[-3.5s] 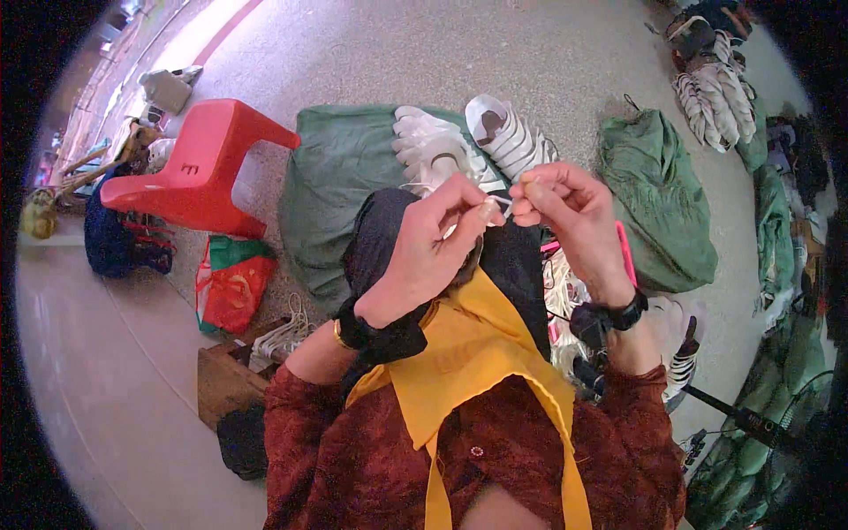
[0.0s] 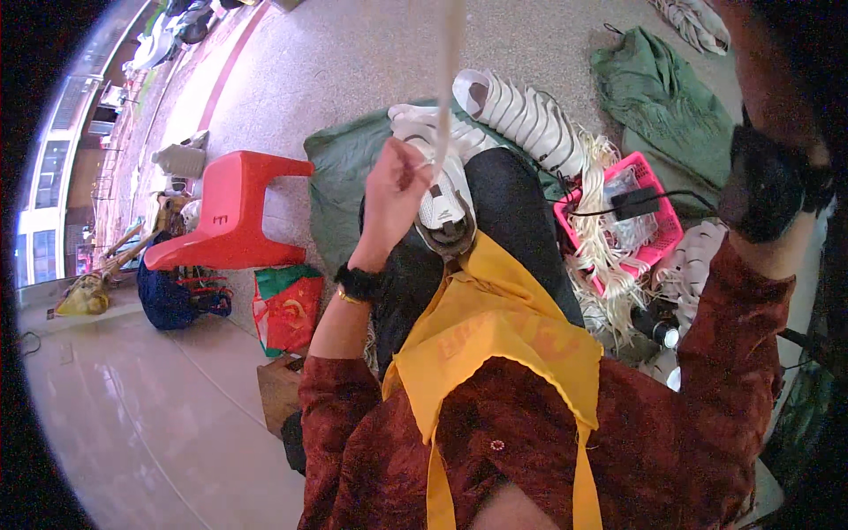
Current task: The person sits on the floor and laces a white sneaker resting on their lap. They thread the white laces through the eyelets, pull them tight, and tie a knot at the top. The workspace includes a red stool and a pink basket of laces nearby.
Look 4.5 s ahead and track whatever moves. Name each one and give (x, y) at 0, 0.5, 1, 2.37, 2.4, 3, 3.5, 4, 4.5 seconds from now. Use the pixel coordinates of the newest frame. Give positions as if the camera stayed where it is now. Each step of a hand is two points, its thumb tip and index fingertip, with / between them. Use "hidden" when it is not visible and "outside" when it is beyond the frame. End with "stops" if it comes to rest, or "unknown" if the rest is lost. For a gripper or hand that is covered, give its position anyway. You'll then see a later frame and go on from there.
white shoelace: (443, 132) (412, 226) (429, 183) (430, 180) (431, 180) (430, 181) (437, 181) (432, 180) (429, 179)
left hand: (427, 167)/(415, 167) (327, 237)/(324, 252) (344, 240)/(339, 246) (418, 179)/(414, 182) (419, 179)/(415, 182) (421, 179)/(416, 175) (420, 181)/(415, 177) (415, 199)/(404, 201) (403, 206)/(392, 207)

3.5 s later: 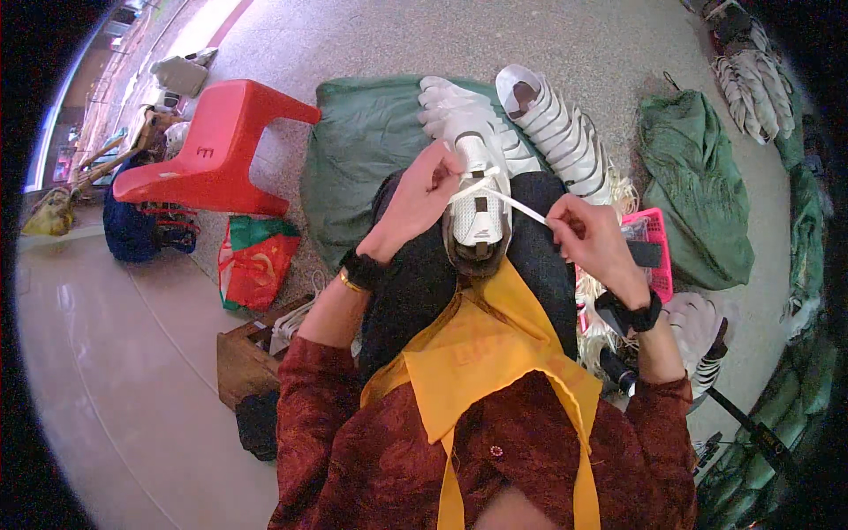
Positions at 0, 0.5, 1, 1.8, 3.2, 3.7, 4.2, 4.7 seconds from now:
left hand: (458, 179)/(455, 173) (451, 200)/(439, 199) (437, 206)/(425, 204) (350, 223)/(341, 223) (202, 231)/(200, 233) (340, 249)/(338, 248) (434, 196)/(429, 197) (439, 192)/(438, 191)
right hand: (549, 222)/(552, 225) (502, 201)/(513, 195) (515, 202)/(521, 195) (645, 229)/(644, 223) (676, 243)/(681, 250) (641, 223)/(632, 221) (515, 179)/(512, 169) (513, 179)/(507, 168)

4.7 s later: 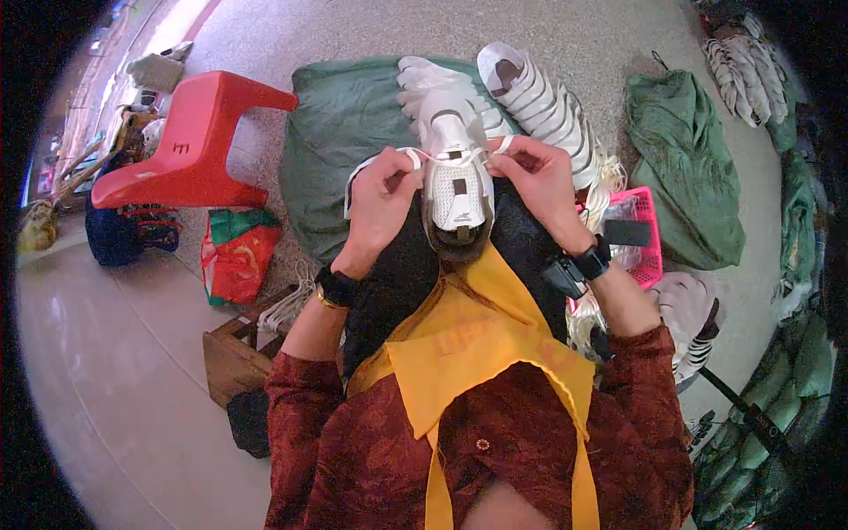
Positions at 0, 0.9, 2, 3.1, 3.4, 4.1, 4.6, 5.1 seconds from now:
white shoelace: (454, 160) (458, 159) (456, 158) (449, 159) (434, 164) (434, 164) (468, 158) (495, 147)
left hand: (416, 175)/(415, 174) (423, 162)/(418, 161) (426, 161)/(415, 163) (439, 174)/(423, 164) (434, 174)/(420, 166) (429, 171)/(423, 163) (440, 172)/(429, 167) (468, 176)/(460, 170)
right hand: (494, 159)/(488, 147) (490, 157)/(504, 159) (492, 169)/(492, 158) (477, 183)/(472, 174) (450, 174)/(448, 168) (447, 170)/(448, 164) (595, 125)/(577, 131) (592, 123)/(576, 132)

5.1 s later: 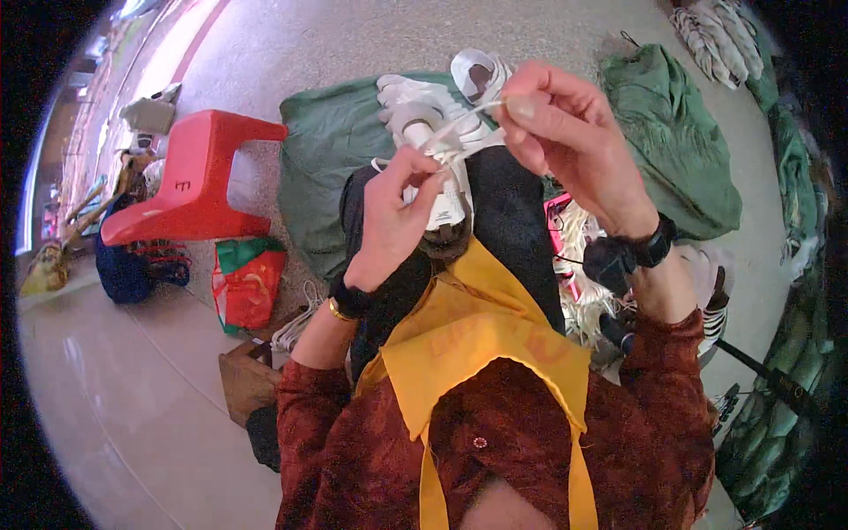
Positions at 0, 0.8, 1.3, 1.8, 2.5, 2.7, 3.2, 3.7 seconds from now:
white shoelace: (453, 143) (457, 146) (448, 153) (436, 173) stops
left hand: (442, 176)/(434, 171) (431, 183)/(430, 178) (436, 168)/(434, 161) (342, 186)/(344, 196) (382, 175)/(374, 174) (406, 166)/(402, 168) (418, 181)/(410, 177) (416, 189)/(406, 187)
right hand: (519, 101)/(509, 112) (500, 121)/(490, 129) (468, 110)/(459, 109) (598, 161)/(594, 171) (517, 176)/(512, 166) (481, 180)/(479, 173) (521, 193)/(526, 195) (473, 169)/(475, 162)

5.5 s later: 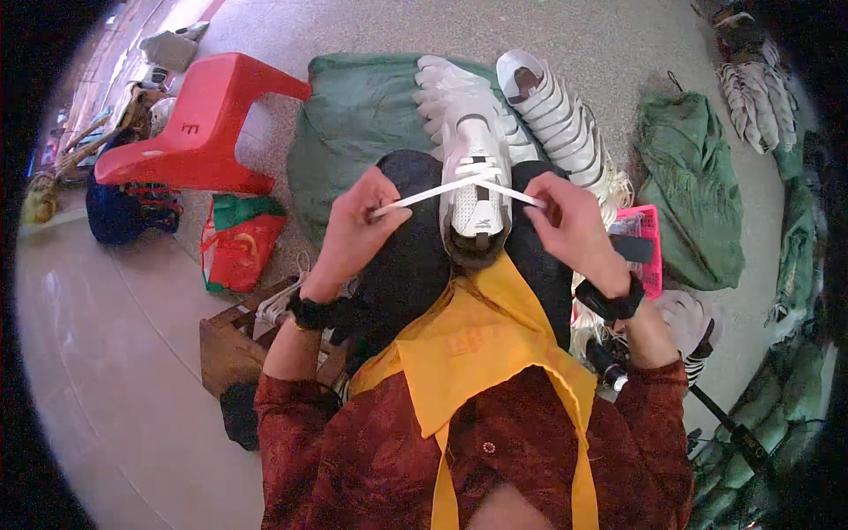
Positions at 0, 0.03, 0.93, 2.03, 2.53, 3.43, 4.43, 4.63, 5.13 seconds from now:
left hand: (402, 208)/(392, 207) (402, 207)/(392, 206) (256, 233)/(251, 236) (198, 192)/(193, 194) (380, 240)/(374, 241) (432, 193)/(432, 189) (446, 182)/(440, 183) (447, 179)/(442, 181) (444, 179)/(427, 181)
right hand: (532, 207)/(534, 199) (535, 205)/(536, 196) (669, 241)/(667, 232) (643, 218)/(641, 229) (558, 212)/(550, 209) (511, 177)/(514, 177) (520, 179)/(522, 178) (519, 178)/(525, 175) (515, 191)/(519, 177)

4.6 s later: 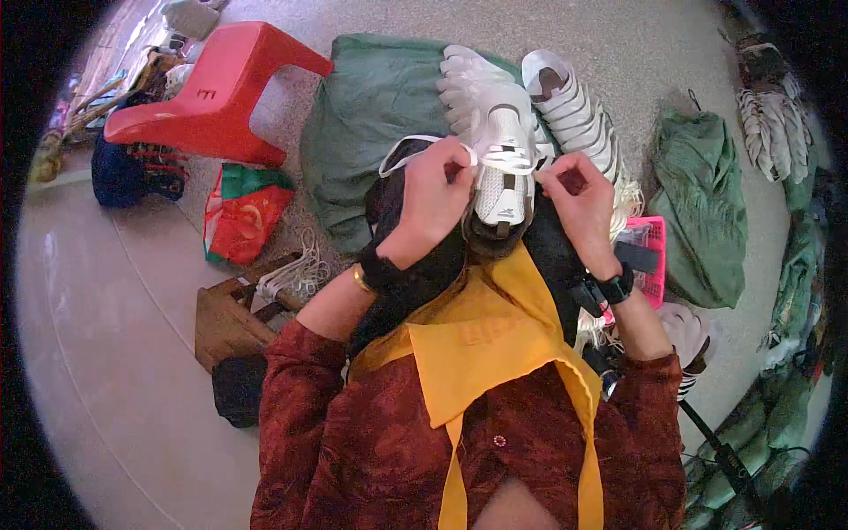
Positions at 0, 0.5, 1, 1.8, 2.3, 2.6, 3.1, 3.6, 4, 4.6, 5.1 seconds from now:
white shoelace: (505, 160) (502, 159) (503, 157) (479, 164) (500, 158) (536, 166) (533, 166) (501, 172) stops
left hand: (470, 166)/(464, 167) (467, 165)/(451, 165) (477, 170)/(467, 166) (472, 175)/(471, 165) (471, 174)/(463, 171) (497, 172)/(495, 171) (503, 170)/(502, 169) (336, 184)/(327, 189) (462, 169)/(457, 160) (476, 167)/(468, 168) (478, 175)/(469, 165)
right hand: (540, 173)/(547, 170) (536, 185)/(542, 172) (536, 186)/(533, 176) (488, 174)/(490, 166) (539, 167)/(542, 173) (608, 162)/(603, 167) (607, 158)/(590, 173) (673, 245)/(669, 251) (565, 210)/(564, 201) (545, 206)/(548, 203) (584, 220)/(586, 219)

